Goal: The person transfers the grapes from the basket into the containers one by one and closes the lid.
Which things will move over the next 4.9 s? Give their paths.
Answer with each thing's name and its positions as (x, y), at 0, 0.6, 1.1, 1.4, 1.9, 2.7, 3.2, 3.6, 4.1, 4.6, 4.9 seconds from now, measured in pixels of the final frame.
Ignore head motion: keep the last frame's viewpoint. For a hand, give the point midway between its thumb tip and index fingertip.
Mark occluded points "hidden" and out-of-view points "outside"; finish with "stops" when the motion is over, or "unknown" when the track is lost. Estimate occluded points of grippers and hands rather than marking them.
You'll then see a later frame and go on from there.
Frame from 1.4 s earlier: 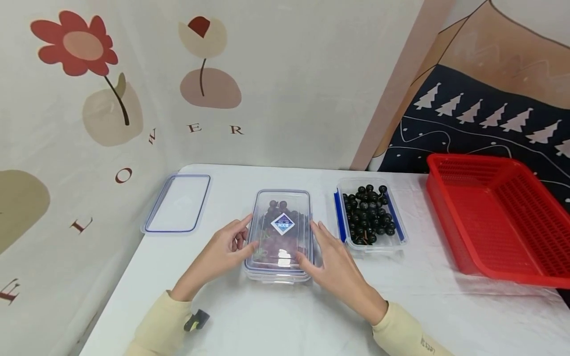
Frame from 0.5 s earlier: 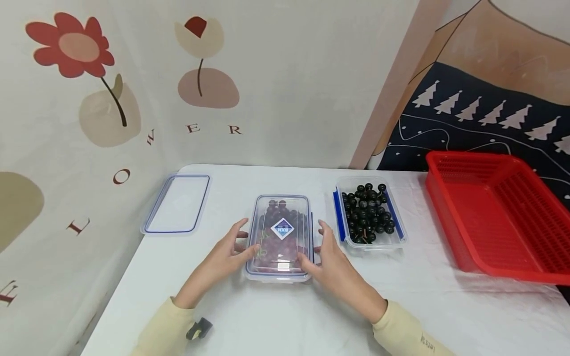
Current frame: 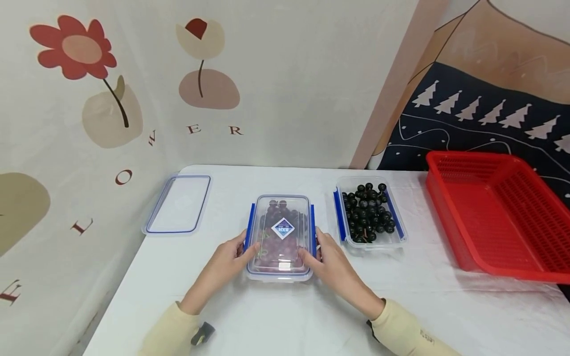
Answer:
left hand: (247, 237) (248, 235) (239, 228) (207, 210) (172, 201) (159, 192) (154, 193) (153, 197) (148, 202) (154, 207) (153, 204)

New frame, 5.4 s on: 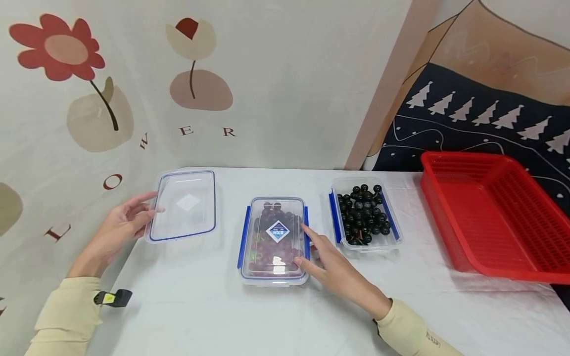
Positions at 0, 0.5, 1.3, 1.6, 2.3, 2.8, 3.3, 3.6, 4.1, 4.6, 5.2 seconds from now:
clear plastic lid with blue rim: (184, 205) (195, 203) (219, 202) (231, 201) (250, 201) (265, 203) (274, 205) (280, 205) (294, 205) (308, 206) (322, 206)
left hand: (149, 203) (158, 202) (183, 198) (194, 196) (212, 196) (227, 198) (235, 201) (242, 202) (256, 199) (270, 201) (283, 199)
right hand: (291, 241) (293, 242) (294, 239) (295, 238) (296, 221) (301, 207) (303, 201) (305, 201) (316, 201) (331, 199) (345, 199)

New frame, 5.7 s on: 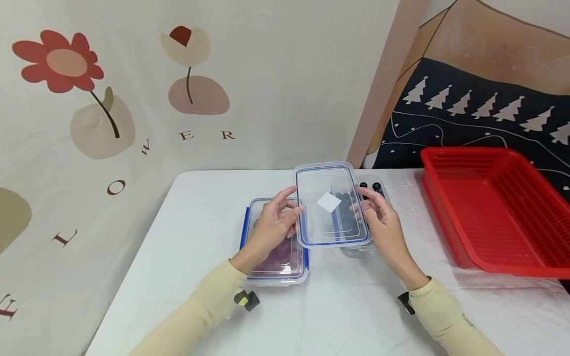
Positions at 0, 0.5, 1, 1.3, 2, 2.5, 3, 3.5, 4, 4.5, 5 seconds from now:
clear plastic lid with blue rim: (330, 204) (340, 204) (351, 203) (357, 203) (365, 189) (376, 180) (391, 187) (381, 199) (371, 203) (368, 208) (367, 210)
left hand: (292, 198) (303, 197) (313, 196) (317, 197) (327, 203) (333, 196) (334, 191) (341, 194) (338, 203) (336, 208) (334, 209)
right hand: (354, 196) (365, 196) (375, 194) (384, 193) (394, 192) (402, 190) (406, 188) (410, 189) (390, 197) (384, 203) (381, 204)

